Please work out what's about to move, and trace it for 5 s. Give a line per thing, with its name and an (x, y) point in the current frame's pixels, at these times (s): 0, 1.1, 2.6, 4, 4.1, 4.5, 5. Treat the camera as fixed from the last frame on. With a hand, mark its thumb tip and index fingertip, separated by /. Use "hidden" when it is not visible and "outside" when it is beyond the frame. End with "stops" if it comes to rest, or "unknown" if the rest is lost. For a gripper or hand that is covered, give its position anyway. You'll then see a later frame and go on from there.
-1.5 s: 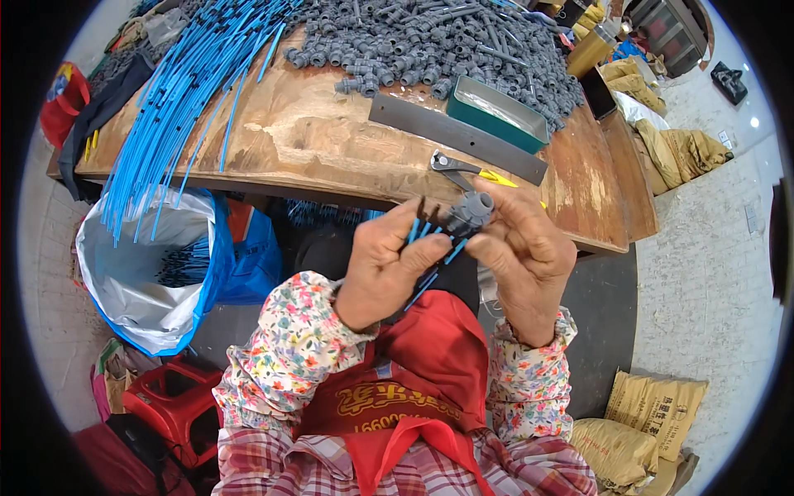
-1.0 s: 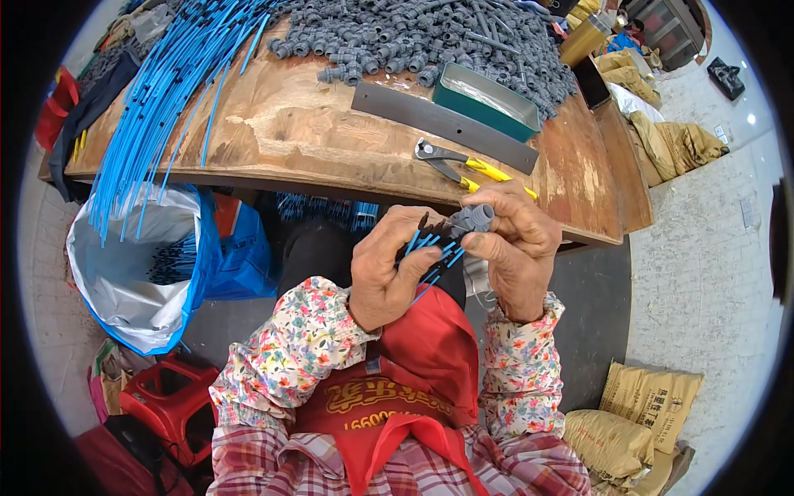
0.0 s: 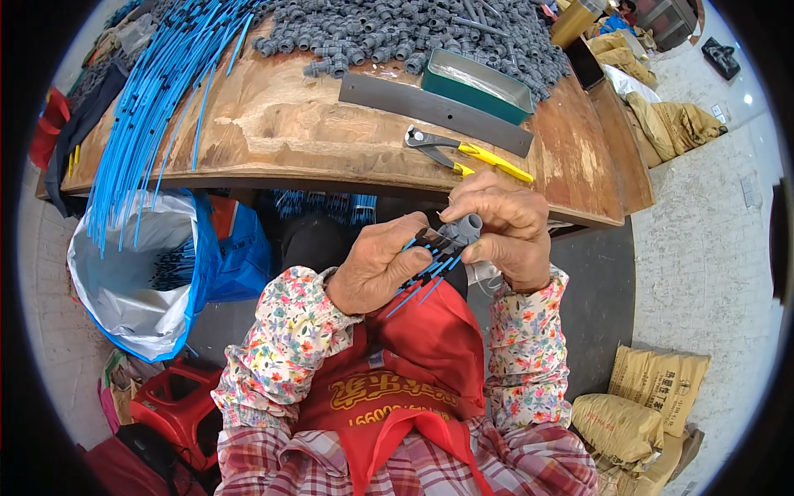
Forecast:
blue umbrella rib assembly with grey hub: (433, 257) (432, 247) (425, 272) (479, 256) (480, 257) (488, 258) (462, 248)
left hand: (429, 256)/(432, 250) (426, 236)/(421, 218) (435, 264)/(431, 260) (465, 245)/(465, 240) (466, 243)/(466, 238) (481, 247)/(481, 241) (447, 243)/(449, 236)
right hand: (455, 262)/(450, 215) (447, 228)/(456, 189) (454, 267)/(453, 220) (535, 249)/(525, 201) (536, 249)/(528, 201) (549, 245)/(530, 199) (505, 237)/(503, 199)

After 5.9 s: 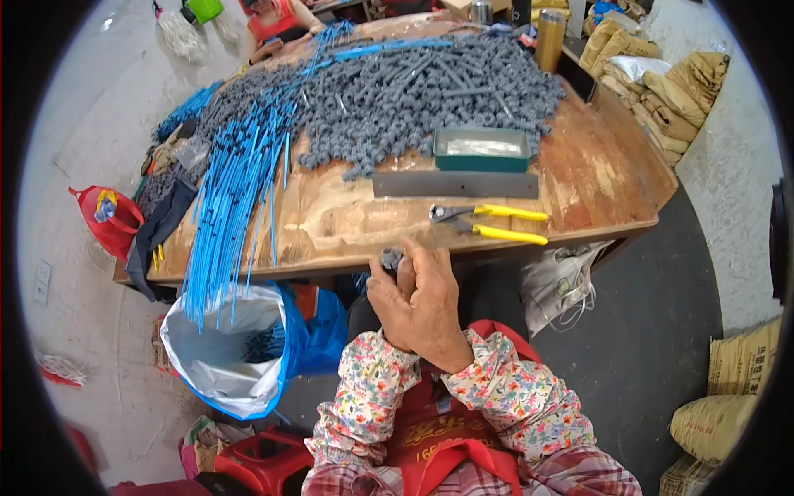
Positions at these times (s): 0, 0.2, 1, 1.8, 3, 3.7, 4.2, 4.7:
blue umbrella rib assembly with grey hub: (392, 263) (377, 266) (358, 306) (380, 318) (387, 306) (403, 309) (398, 314) (417, 317)
yellow-handled cutting pliers: (476, 219) (476, 219) (476, 219) (476, 219) (484, 229) (443, 341) (445, 345) (493, 318)
left hand: (411, 260)/(406, 256) (388, 261)/(392, 258) (334, 284)/(352, 280) (353, 289)/(365, 273) (368, 277)/(377, 270) (403, 289)/(423, 281) (398, 293)/(420, 284) (428, 287)/(443, 283)
right hand: (377, 280)/(407, 243) (366, 289)/(394, 242) (389, 329)/(365, 302) (370, 296)/(379, 292) (508, 258)/(516, 236) (478, 349)/(424, 355) (466, 349)/(443, 367) (485, 356)/(499, 320)

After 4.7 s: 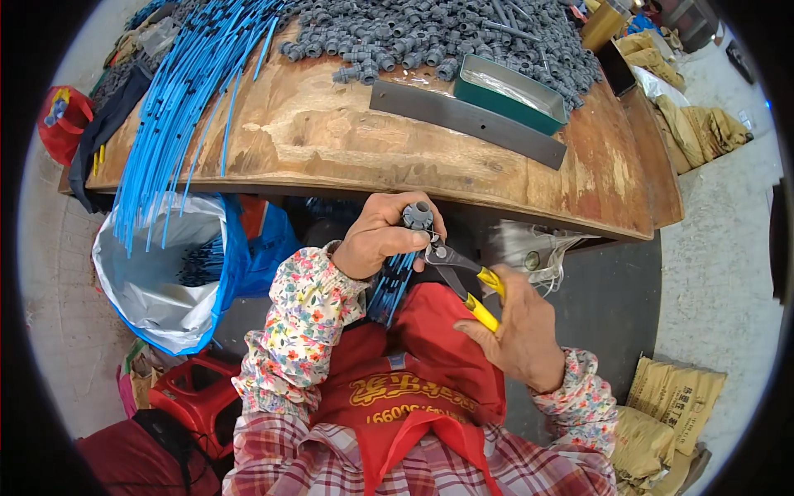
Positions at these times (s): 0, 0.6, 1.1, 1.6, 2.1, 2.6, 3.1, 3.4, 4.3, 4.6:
blue umbrella rib assembly with grey hub: (396, 270) (388, 265) (380, 263) (374, 265) (370, 266) (391, 271) (380, 271) (383, 272) (377, 278) (387, 278)
yellow-handled cutting pliers: (475, 285) (458, 300) (450, 288) (421, 303) (420, 306) (462, 295) (433, 306) (442, 309) (448, 313) (452, 344)
left hand: (423, 239)/(433, 233) (420, 240)/(435, 238) (405, 227)/(422, 231) (378, 229)/(411, 234) (376, 231)/(408, 233) (424, 240)/(436, 241) (407, 234)/(428, 240) (411, 243)/(431, 245) (405, 250)/(418, 248) (410, 291)/(407, 272)
right hand: (460, 330)/(483, 291) (484, 349)/(470, 318) (450, 325)/(469, 296) (442, 352)/(443, 336) (468, 328)/(446, 338) (457, 329)/(483, 303) (425, 354)/(440, 337) (450, 331)/(441, 337) (468, 340)/(449, 348) (487, 357)/(442, 363)

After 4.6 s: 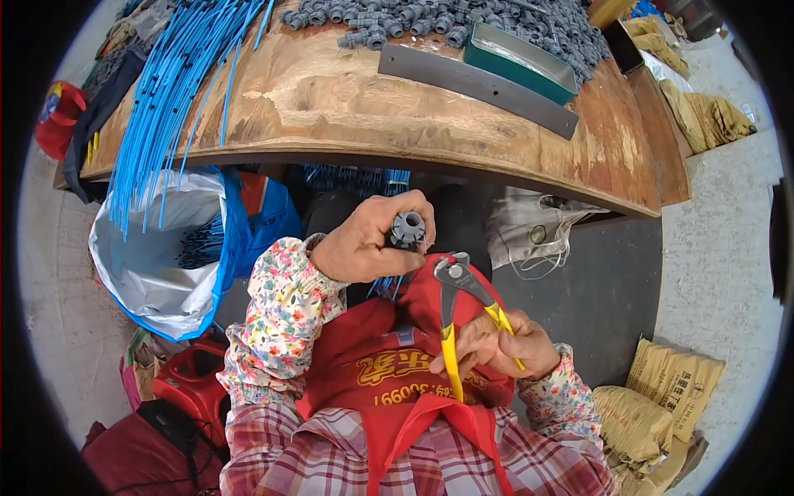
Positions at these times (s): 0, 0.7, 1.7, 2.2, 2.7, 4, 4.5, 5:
blue umbrella rib assembly with grey hub: (399, 248) (417, 255) (413, 255) (416, 253) (416, 251) (415, 237) (410, 253) (410, 247)
yellow-handled cutting pliers: (469, 316) (464, 326) (469, 321) (484, 292) (462, 320) (473, 281) (455, 319) (460, 290)
left hand: (425, 260)/(420, 241) (429, 282)/(427, 262) (432, 284)/(440, 257) (435, 280)/(445, 249) (430, 280)/(441, 255) (433, 260)/(441, 239) (419, 273)/(437, 255) (427, 266)/(434, 242)
right hand: (505, 329)/(458, 337) (496, 338)/(462, 358) (471, 371)/(468, 331) (472, 331)/(508, 289) (477, 356)/(484, 319) (469, 312)/(505, 274) (470, 372)/(463, 344) (456, 323)/(490, 283)

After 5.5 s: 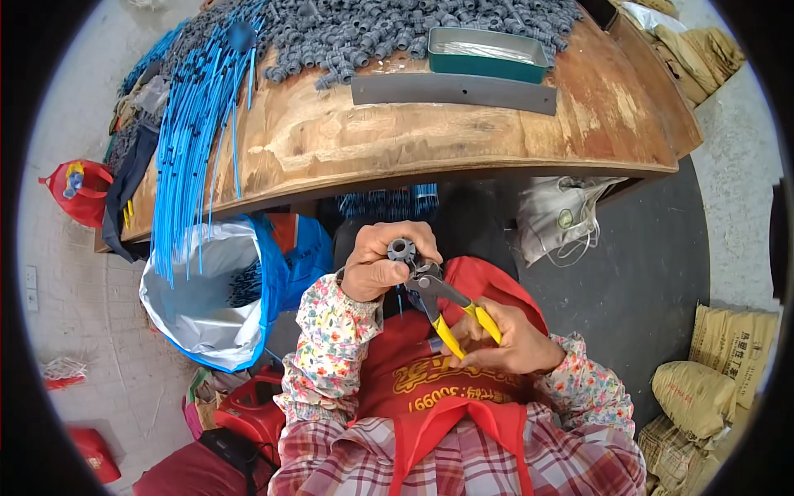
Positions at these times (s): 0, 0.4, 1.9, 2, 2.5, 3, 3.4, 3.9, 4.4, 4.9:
blue umbrella rib assembly with grey hub: (401, 258) (405, 272) (411, 279) (410, 279) (412, 283) (405, 278) (414, 287) (394, 266) (314, 279) (264, 231)
yellow-handled cutting pliers: (455, 315) (462, 328) (486, 298) (486, 298) (481, 297) (460, 296) (479, 297) (469, 227) (462, 121) (462, 121)
left hand: (404, 274)/(431, 259) (411, 293)/(434, 272) (400, 249)/(439, 259) (397, 246)/(438, 258) (412, 231)/(440, 255) (391, 230)/(421, 246) (409, 248)/(430, 258) (398, 230)/(392, 222) (260, 234)/(257, 232) unknown
right hand: (463, 369)/(463, 337) (484, 339)/(470, 356) (499, 330)/(498, 328) (499, 329)/(499, 327) (487, 332)/(496, 325) (462, 330)/(475, 317) (483, 332)/(496, 322) (482, 267)/(488, 249) (465, 199)/(468, 176) (396, 372)/(385, 333)

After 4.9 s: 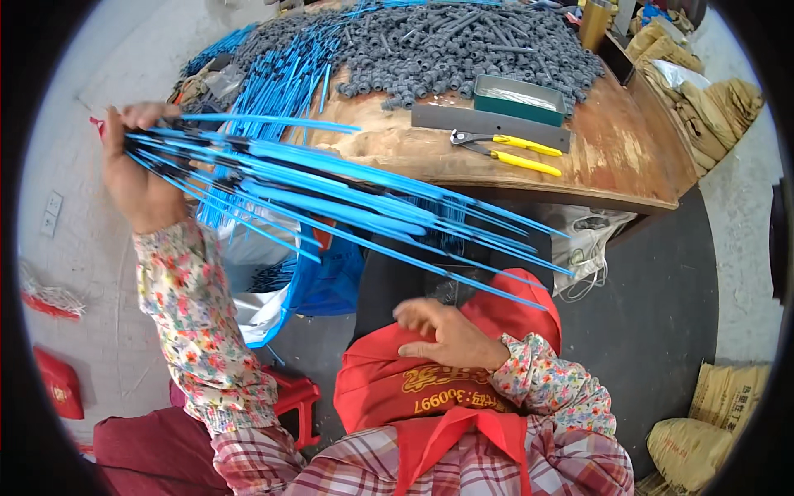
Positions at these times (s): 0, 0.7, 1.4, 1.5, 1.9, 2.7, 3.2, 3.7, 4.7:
blue umbrella rib assembly with grey hub: (329, 192) (588, 277) (463, 252) (450, 250) (401, 256) (387, 269) (393, 269) (413, 257) (411, 245)
left hand: (113, 112)/(131, 119) (419, 265)/(444, 282) (451, 285)/(448, 264) (443, 278)/(444, 267) (399, 267)/(412, 261) (399, 265)/(415, 267) (408, 271)/(415, 268) (420, 274)/(427, 274) (418, 258)/(422, 258)
right hand: (406, 351)/(403, 314) (529, 274)/(548, 252) (444, 301)/(466, 247) (443, 304)/(462, 238) (466, 279)/(454, 232) (421, 293)/(424, 284) (428, 297)/(432, 290) (430, 295)/(441, 291) (528, 60)/(528, 60)

